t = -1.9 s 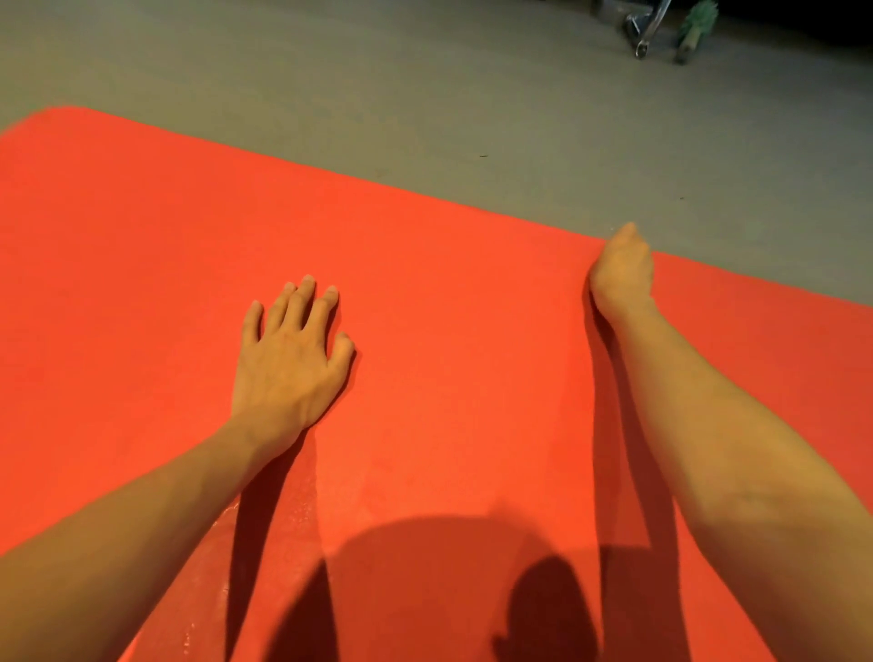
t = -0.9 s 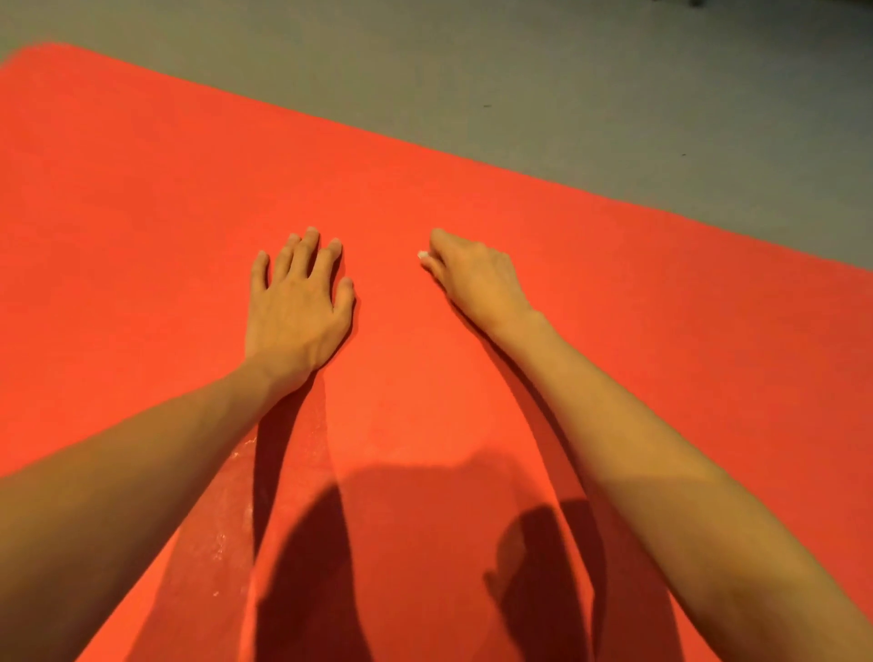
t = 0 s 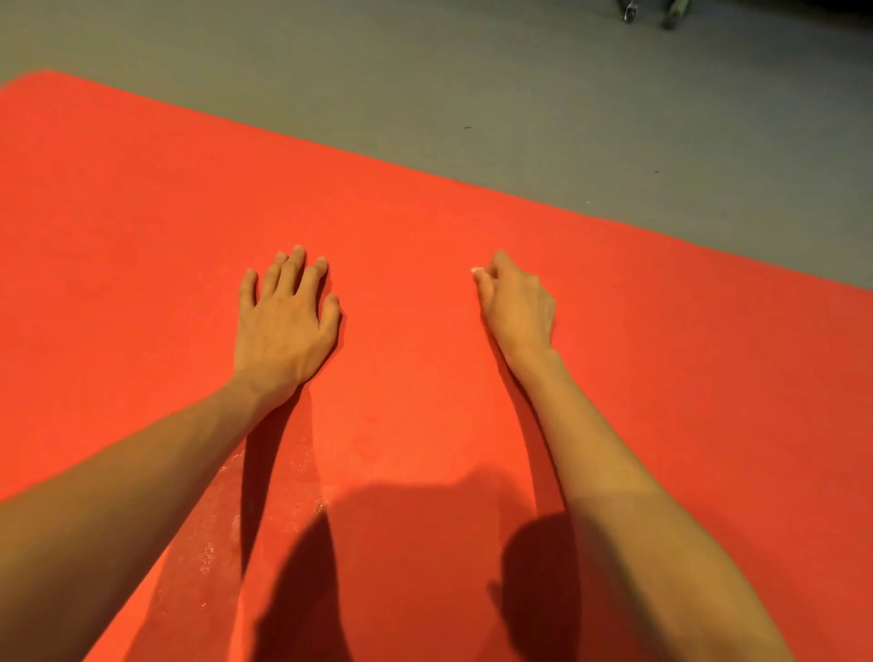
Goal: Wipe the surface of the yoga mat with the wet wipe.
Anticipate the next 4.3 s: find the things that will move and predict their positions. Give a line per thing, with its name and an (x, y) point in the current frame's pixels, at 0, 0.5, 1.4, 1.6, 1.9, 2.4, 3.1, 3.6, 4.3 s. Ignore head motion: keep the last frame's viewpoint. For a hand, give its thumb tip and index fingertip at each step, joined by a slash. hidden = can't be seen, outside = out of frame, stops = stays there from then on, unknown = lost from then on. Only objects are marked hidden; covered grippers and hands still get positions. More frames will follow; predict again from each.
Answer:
white wet wipe: (477, 272) (398, 348) (536, 354) (481, 421) (479, 420) (483, 421) (466, 543) (471, 547) (477, 504)
left hand: (328, 296)/(316, 261) (327, 297)/(315, 262) (327, 293)/(316, 262) (325, 294)/(315, 262) (321, 290)/(314, 263) (381, 499)/(371, 442) (375, 498)/(370, 438) (376, 498)/(370, 435) (380, 496)/(374, 430)
right hand: (479, 268)/(492, 271) (404, 355)/(413, 347) (542, 357)/(553, 371) (488, 420)/(509, 437) (482, 424)/(496, 443) (489, 420)/(503, 437) (473, 546)/(483, 548) (472, 550)/(497, 568) (485, 508)/(498, 516)

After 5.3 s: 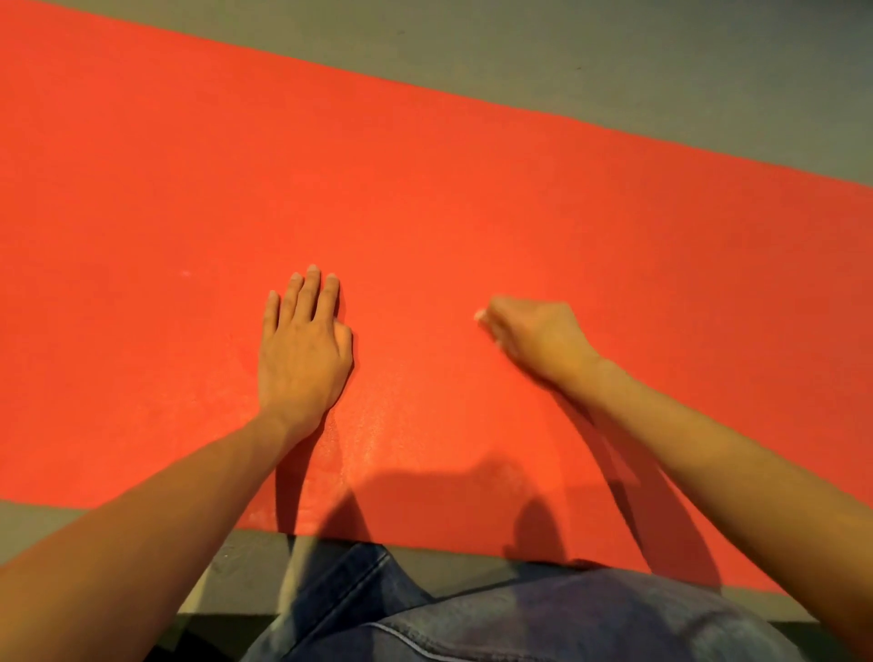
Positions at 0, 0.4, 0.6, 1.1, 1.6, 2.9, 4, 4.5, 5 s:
white wet wipe: (480, 315) (421, 499) (450, 325) (536, 309) (533, 335) (515, 268) (550, 211) (510, 173) (499, 137)
left hand: (334, 322)/(327, 279) (334, 321)/(327, 278) (334, 321)/(327, 279) (389, 336)/(389, 309) (435, 346)/(427, 307) (438, 343)/(430, 302) (419, 246)/(411, 225) (426, 225)/(395, 186) (426, 220)/(398, 191)
right hand: (482, 313)/(501, 321) (436, 482)/(426, 486) (452, 326)/(472, 337) (536, 309)/(555, 322) (534, 333)/(554, 347) (522, 270)/(523, 256) (559, 208)/(564, 204) (516, 177)/(518, 174) (505, 134)/(524, 127)

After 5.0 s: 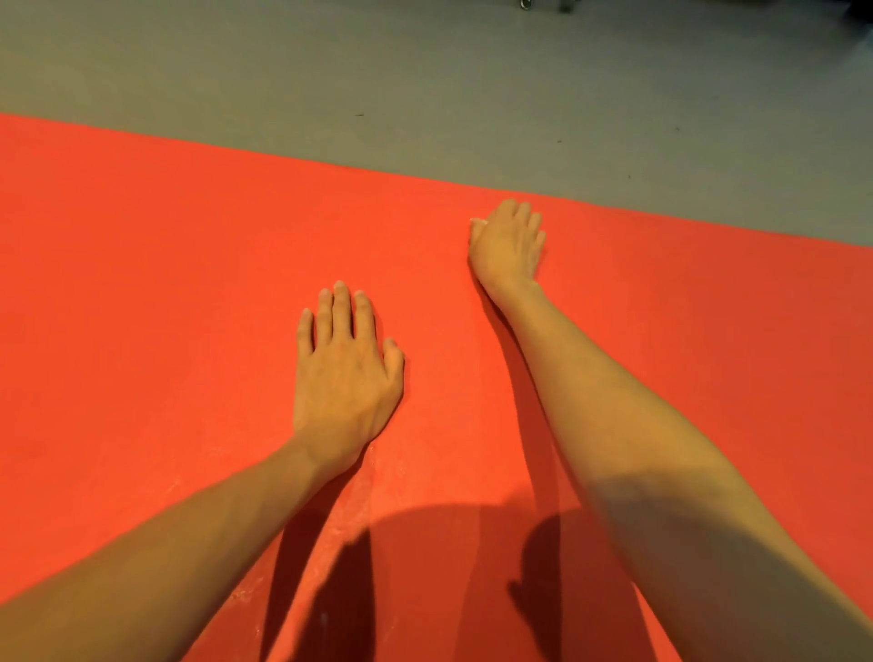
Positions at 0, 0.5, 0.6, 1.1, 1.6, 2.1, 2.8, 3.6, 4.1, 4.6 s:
white wet wipe: (476, 221) (448, 206) (397, 189) (473, 188) (542, 187) (417, 213) (489, 248) (441, 307) (440, 370) (411, 419)
left hand: (388, 339)/(353, 298) (387, 339)/(352, 300) (387, 339)/(353, 299) (387, 338)/(353, 297) (388, 339)/(354, 298) (390, 338)/(354, 295) (389, 339)/(355, 294) (383, 335)/(357, 296) (377, 361)/(375, 325) (341, 487)/(342, 422)
right hand: (482, 219)/(504, 209) (454, 201)/(462, 194) (409, 183)/(415, 173) (571, 183)/(571, 173) (563, 186)/(567, 181) (427, 214)/(428, 206) (498, 247)/(500, 244) (442, 307)/(457, 305) (440, 367)/(453, 368) (411, 423)/(423, 423)

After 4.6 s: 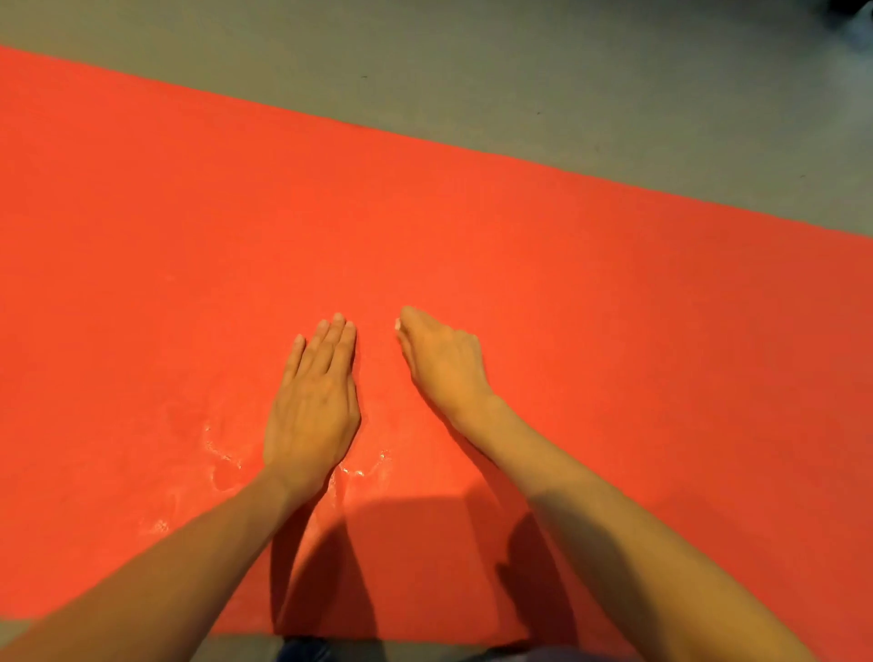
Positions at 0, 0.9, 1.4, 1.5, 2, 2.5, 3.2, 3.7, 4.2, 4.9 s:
white wet wipe: (398, 325) (380, 416) (342, 511) (392, 395) (423, 375) (442, 445) (452, 473) (547, 421) (512, 532) (453, 488)
right hand: (398, 328)/(407, 328) (386, 416)/(392, 414) (372, 501)/(349, 505) (400, 396)/(406, 392) (425, 387)/(441, 386) (450, 447)/(471, 445) (460, 473)/(482, 477) (544, 422)/(572, 441) (515, 536)/(544, 548) (459, 501)/(470, 500)

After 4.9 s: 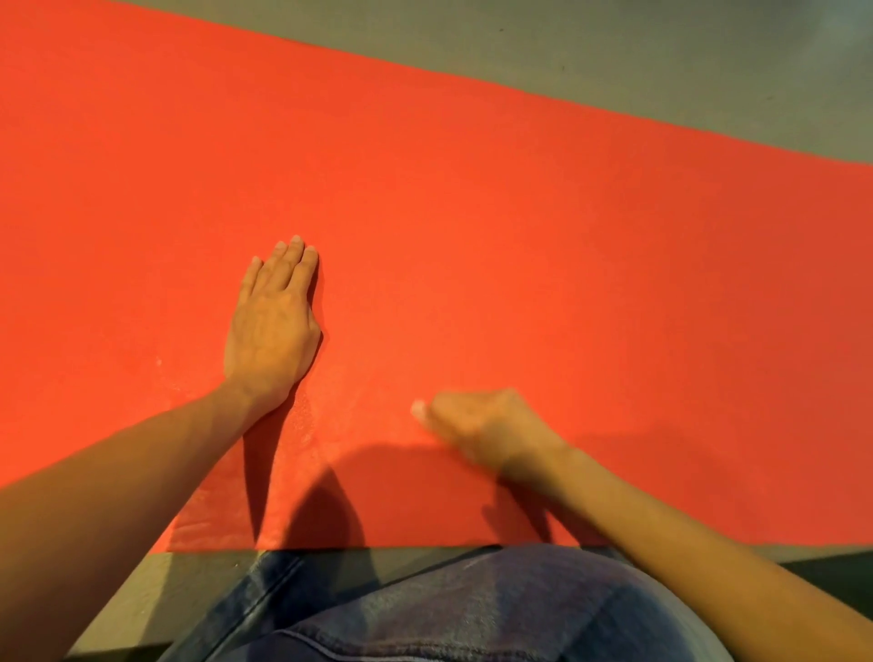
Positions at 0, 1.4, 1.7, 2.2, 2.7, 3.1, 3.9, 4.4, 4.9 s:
white wet wipe: (419, 410) (458, 327) (485, 347) (516, 350) (405, 377) (251, 472) (261, 442) (189, 512) (275, 483)
red yoga mat: (423, 248) (423, 248) (445, 271) (432, 276) (12, 537) stops
left hand: (293, 299)/(303, 244) (378, 492)/(380, 450) (373, 539)/(387, 495) (221, 427)/(328, 386) (170, 493)/(244, 418) (173, 491)/(233, 395) (177, 459)/(222, 381) (181, 465)/(225, 382) (170, 474)/(227, 385)
right hand: (427, 422)/(435, 418) (461, 324)/(477, 319) (491, 344)/(508, 339) (528, 357)/(540, 358) (411, 383)/(427, 365) (258, 469)/(257, 452) (274, 445)/(279, 437) (203, 511)/(211, 504) (303, 496)/(292, 471)

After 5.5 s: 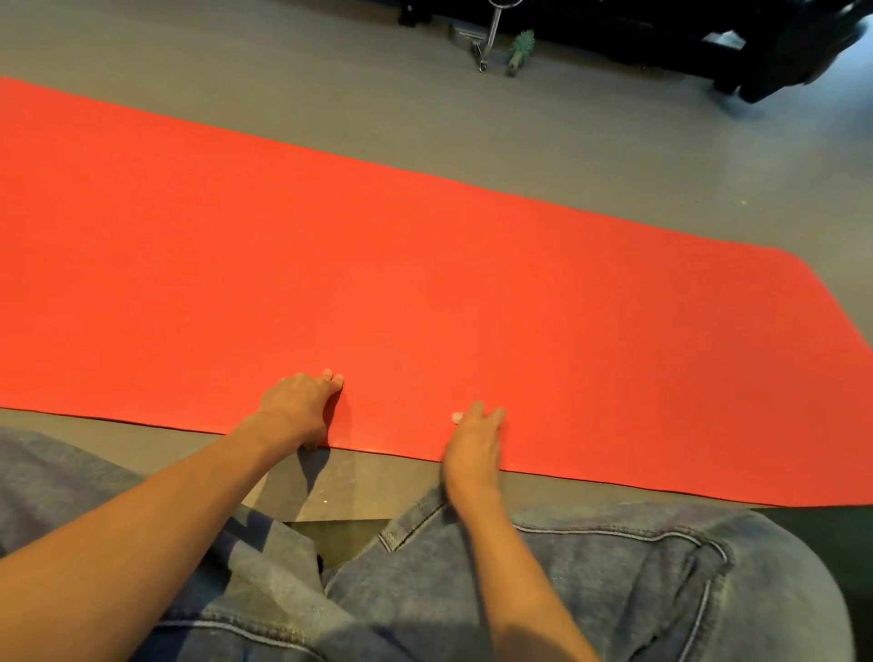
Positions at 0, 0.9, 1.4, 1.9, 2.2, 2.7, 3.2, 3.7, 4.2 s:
white wet wipe: (458, 418) (468, 410) (453, 399) (416, 384) (433, 396) (404, 370) (378, 347) hidden hidden
red yoga mat: (396, 291) (398, 286) (391, 307) stops
left hand: (312, 430)/(340, 369) (344, 448)/(373, 427) (314, 466)/(333, 409) (346, 475)/(357, 391) (424, 385)/(414, 377) (374, 363)/(377, 359) (353, 366)/(357, 359) (304, 361)/(313, 355) (339, 363)/(343, 366)
right hand: (478, 429)/(475, 413) (465, 410)/(467, 412) (457, 398)/(465, 400) (416, 391)/(418, 388) (465, 360)/(473, 348) (470, 368)/(471, 352) stops

